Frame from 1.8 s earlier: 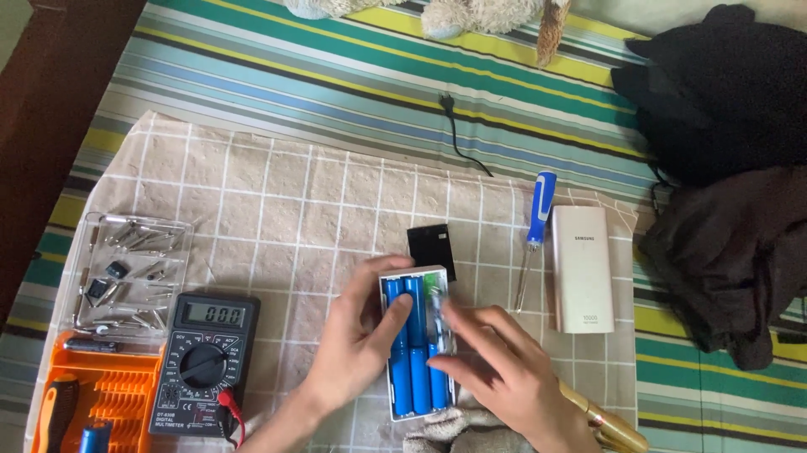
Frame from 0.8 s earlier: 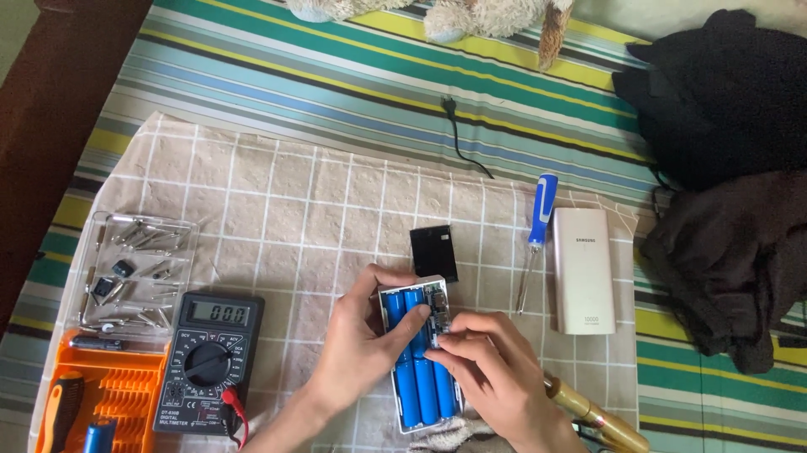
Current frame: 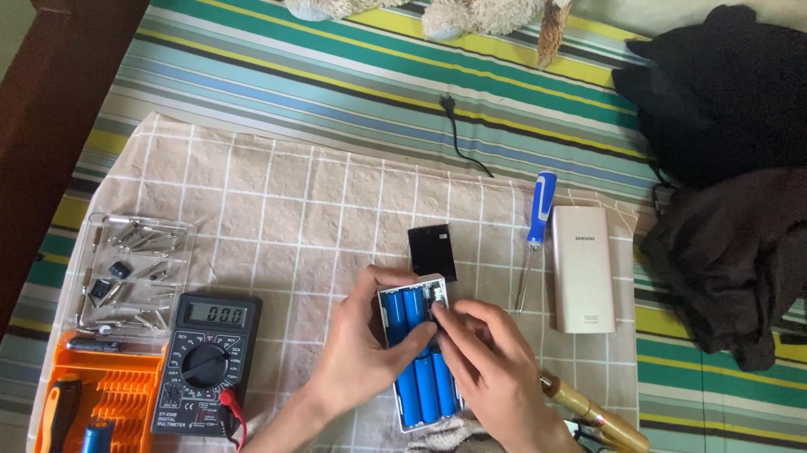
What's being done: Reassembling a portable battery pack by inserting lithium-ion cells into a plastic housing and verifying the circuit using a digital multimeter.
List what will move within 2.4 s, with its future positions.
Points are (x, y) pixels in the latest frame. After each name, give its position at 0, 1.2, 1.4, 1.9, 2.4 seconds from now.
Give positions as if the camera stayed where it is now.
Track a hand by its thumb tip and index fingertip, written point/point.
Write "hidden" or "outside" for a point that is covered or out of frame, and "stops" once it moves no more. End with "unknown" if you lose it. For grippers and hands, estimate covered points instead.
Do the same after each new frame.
white battery pack housing with blue cells: (420, 354) (424, 386) stops
small circuit board: (435, 306) (458, 353) stops
left hand: (428, 322)/(413, 282) (437, 378)/(461, 320) (435, 376)/(460, 318) (436, 374)/(460, 317) (440, 374)/(451, 308)
right hand: (443, 336)/(439, 306) (470, 339)/(464, 316) (471, 336)/(466, 317) (468, 334)/(466, 317) (468, 330)/(466, 313)

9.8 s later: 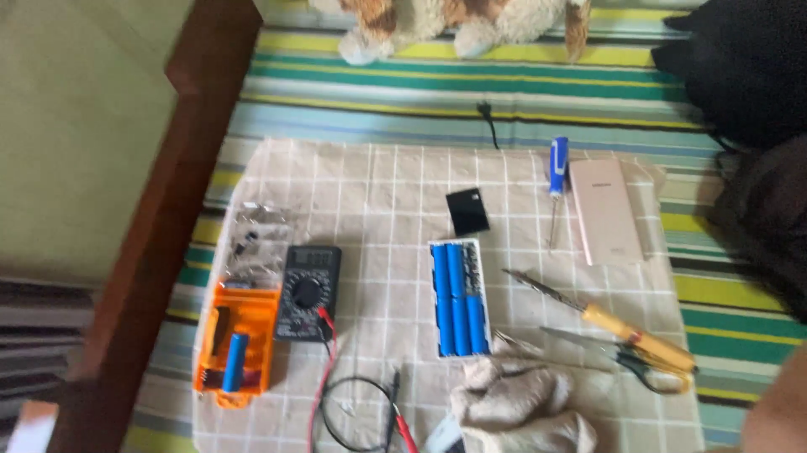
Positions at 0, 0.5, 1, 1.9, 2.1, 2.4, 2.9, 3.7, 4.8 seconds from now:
white battery pack housing with blue cells: (459, 298) (459, 298) (459, 298) (459, 298) (459, 298) (459, 298) (459, 298) (459, 298) (490, 278)
small circuit board: (470, 268) (470, 268) (470, 268) (470, 268) (470, 268) (470, 268) (470, 268) hidden (472, 251)
black multimeter probe: (392, 403) (392, 403) (392, 403) (392, 403) (392, 403) (354, 349) (375, 391) (438, 240) (443, 255)
red multimeter probe: (405, 432) (405, 432) (405, 432) (405, 432) (405, 432) (405, 432) (386, 392) (484, 241) (535, 227)

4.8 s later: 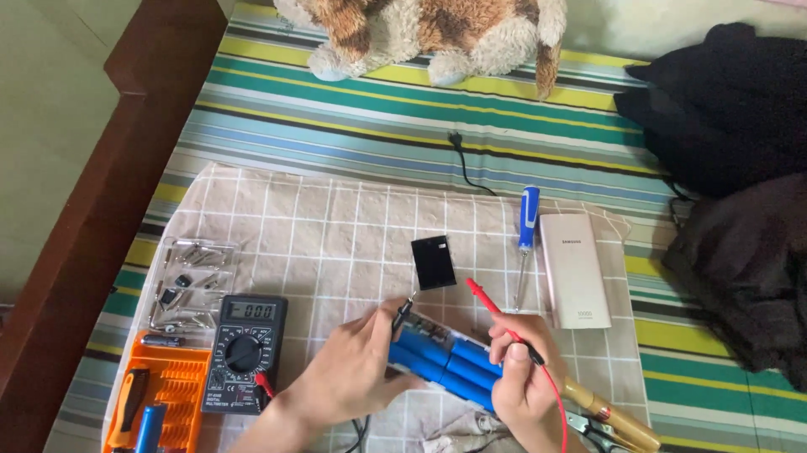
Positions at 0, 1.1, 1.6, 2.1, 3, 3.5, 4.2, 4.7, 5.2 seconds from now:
white battery pack housing with blue cells: (448, 360) (445, 342) (446, 342) (460, 335) stops
black multimeter probe: (398, 320) (390, 316) (391, 322) (378, 346) (381, 343) (400, 354) (418, 367) (371, 349) (379, 341)
red multimeter probe: (499, 317) (484, 317) (478, 326) (478, 333) (469, 343) (474, 339) (490, 321) (484, 327) (479, 332)
left hand: (429, 386)/(404, 309) (369, 328)/(379, 321) (379, 330)/(386, 320) (364, 349)/(361, 358) (381, 348)/(392, 336) (373, 371)/(411, 343) (417, 374)/(415, 354) (378, 356)/(397, 331) (358, 354)/(377, 349)
right hand: (523, 344)/(501, 316) (506, 323)/(486, 320) (496, 328)/(475, 327) (505, 334)/(478, 334) (492, 353)/(469, 348) (497, 345)/(473, 340) (517, 333)/(491, 324) (508, 337)/(482, 331) (503, 341)/(477, 337)

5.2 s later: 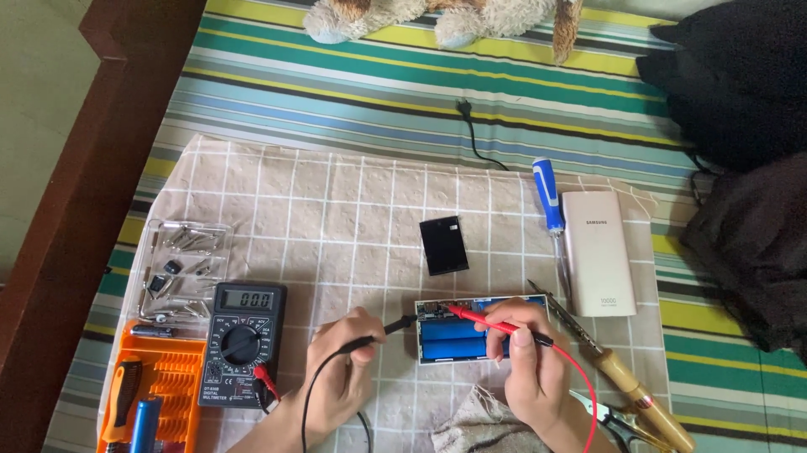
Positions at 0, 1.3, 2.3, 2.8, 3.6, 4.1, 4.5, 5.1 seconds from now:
black multimeter probe: (385, 331) (403, 346) stops
red multimeter probe: (497, 325) (486, 330) (479, 327) stops
left hand: (362, 350)/(383, 340) (373, 350)/(400, 361) stops
right hand: (521, 332)/(491, 325) (507, 333)/(476, 326) (491, 328)/(469, 324) stops

